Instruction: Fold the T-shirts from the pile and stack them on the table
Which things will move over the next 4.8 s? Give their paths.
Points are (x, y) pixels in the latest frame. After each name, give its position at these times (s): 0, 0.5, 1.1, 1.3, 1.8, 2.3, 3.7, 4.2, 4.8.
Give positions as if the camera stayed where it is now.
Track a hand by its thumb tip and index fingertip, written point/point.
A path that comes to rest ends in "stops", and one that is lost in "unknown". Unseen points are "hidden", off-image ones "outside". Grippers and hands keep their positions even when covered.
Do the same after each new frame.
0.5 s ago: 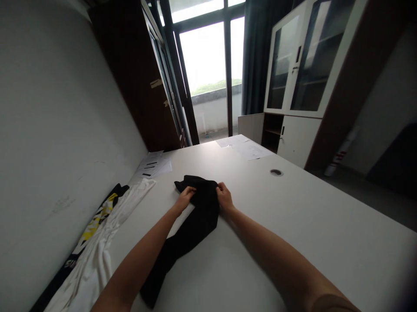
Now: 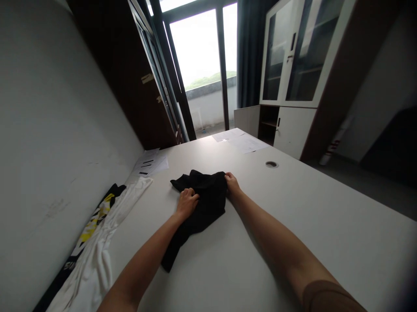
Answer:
black T-shirt with pink lettering: (204, 208) (200, 198) (191, 196) (187, 198) (187, 202) (199, 221) (198, 224) (200, 217) (200, 212)
left hand: (197, 201)/(199, 199) (183, 198)/(186, 187) (168, 200)/(170, 197) (159, 202)/(161, 199) (181, 207)/(190, 200) (168, 205)/(167, 204) (162, 195)/(158, 190) (184, 187)/(179, 181) (190, 178)/(185, 173)
right hand: (224, 175)/(226, 177) (231, 172)/(230, 172) (204, 192)/(211, 196) (208, 188)/(213, 193) (195, 226)/(190, 221) (241, 260)/(236, 259) (225, 174)/(228, 171) (231, 168)/(234, 165) (222, 168)/(221, 166)

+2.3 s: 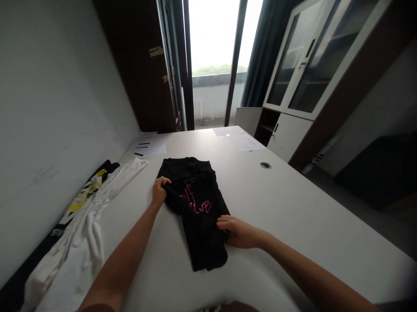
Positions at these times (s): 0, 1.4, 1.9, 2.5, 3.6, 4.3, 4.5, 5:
black T-shirt with pink lettering: (195, 205) (192, 210) (195, 204) (195, 201) (194, 192) (189, 196) (189, 198) (189, 204)
left hand: (165, 187)/(165, 187) (158, 178)/(155, 172) (181, 173)/(176, 167) (188, 166)/(183, 161) (189, 169)/(189, 165) (144, 247)/(155, 246) (128, 262)/(141, 258) (125, 260)/(133, 264)
right hand: (230, 242)/(227, 241) (223, 166)/(226, 164) (229, 162)/(233, 160) (221, 160)/(220, 158) (206, 160)/(207, 159) (239, 243)/(242, 245) (247, 245)/(256, 253) (259, 223)/(259, 230)

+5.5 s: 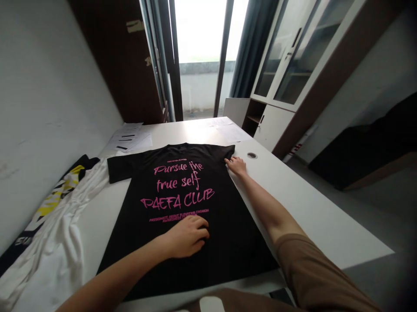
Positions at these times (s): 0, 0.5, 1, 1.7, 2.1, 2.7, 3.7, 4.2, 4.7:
black T-shirt with pink lettering: (179, 198) (181, 196) (181, 196) (181, 197) (180, 198) (180, 198) (180, 198) (172, 201) (161, 202)
left hand: (204, 246)/(210, 242) (261, 262)/(271, 245) (261, 260)/(271, 243) (258, 261)/(264, 236) (263, 260)/(273, 242) (276, 263)/(281, 261) (249, 253)/(251, 250) (202, 249)/(202, 248) (175, 270)/(173, 262)
right hand: (227, 161)/(229, 160) (219, 151)/(221, 148) (206, 153)/(211, 153) (233, 148)/(233, 148) (233, 157)/(234, 150) (235, 156)/(238, 153) (233, 151)/(231, 145) (190, 136)/(189, 128) (159, 158)/(155, 153)

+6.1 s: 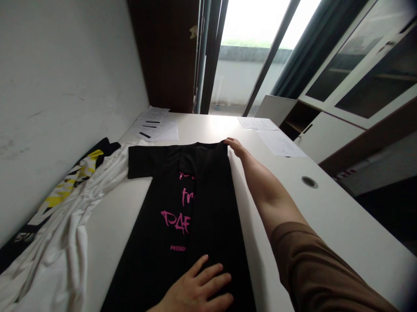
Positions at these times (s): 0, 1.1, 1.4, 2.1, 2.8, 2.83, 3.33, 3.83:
left hand: (221, 304)/(231, 298) (220, 304)/(228, 297) (221, 304)/(228, 297) outside/(229, 300) (201, 306)/(211, 268) (201, 305)/(211, 268) (200, 307)/(210, 267) (127, 239)/(125, 233)
right hand: (223, 142)/(222, 144) (214, 145)/(210, 144) (211, 147)/(212, 142) (212, 151)/(216, 145) (183, 155)/(183, 154) (182, 156)/(181, 155) (180, 164)/(182, 156) (158, 166)/(157, 159)

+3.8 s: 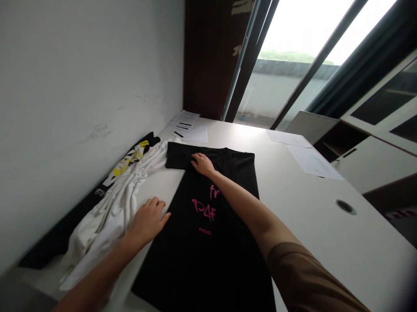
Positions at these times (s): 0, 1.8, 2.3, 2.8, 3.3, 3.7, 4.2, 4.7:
black T-shirt with pink lettering: (212, 212) (236, 225) (233, 219) (234, 219) (233, 219) (233, 219) (233, 219) (235, 224)
left hand: (169, 212)/(167, 208) outside (258, 299)/(263, 265) (255, 302)/(262, 266) (245, 284)/(254, 247) (231, 264)/(240, 240) outside (186, 310)/outside
right hand: (193, 161)/(192, 155) (255, 169)/(255, 161) (257, 170)/(254, 164) (239, 165)/(242, 157) (245, 172)/(244, 165) (270, 230)/(260, 215) outside outside

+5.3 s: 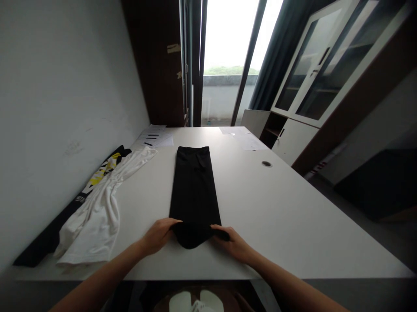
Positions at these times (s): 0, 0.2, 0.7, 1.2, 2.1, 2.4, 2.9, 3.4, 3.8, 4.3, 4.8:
black T-shirt with pink lettering: (195, 191) (195, 196) (199, 212) (196, 196) (195, 188) stops
left hand: (174, 230)/(185, 227) (178, 239)/(177, 248) (181, 206)/(187, 207) (185, 170)/(185, 172) (191, 169)/(191, 163) (191, 171)/(189, 163) (190, 200)/(189, 183) (193, 207)/(191, 185) (188, 200)/(188, 183) (187, 172)/(186, 164) (190, 177)/(190, 168)
right hand: (211, 238)/(204, 232) (217, 252)/(209, 246) (217, 198)/(213, 202) unknown

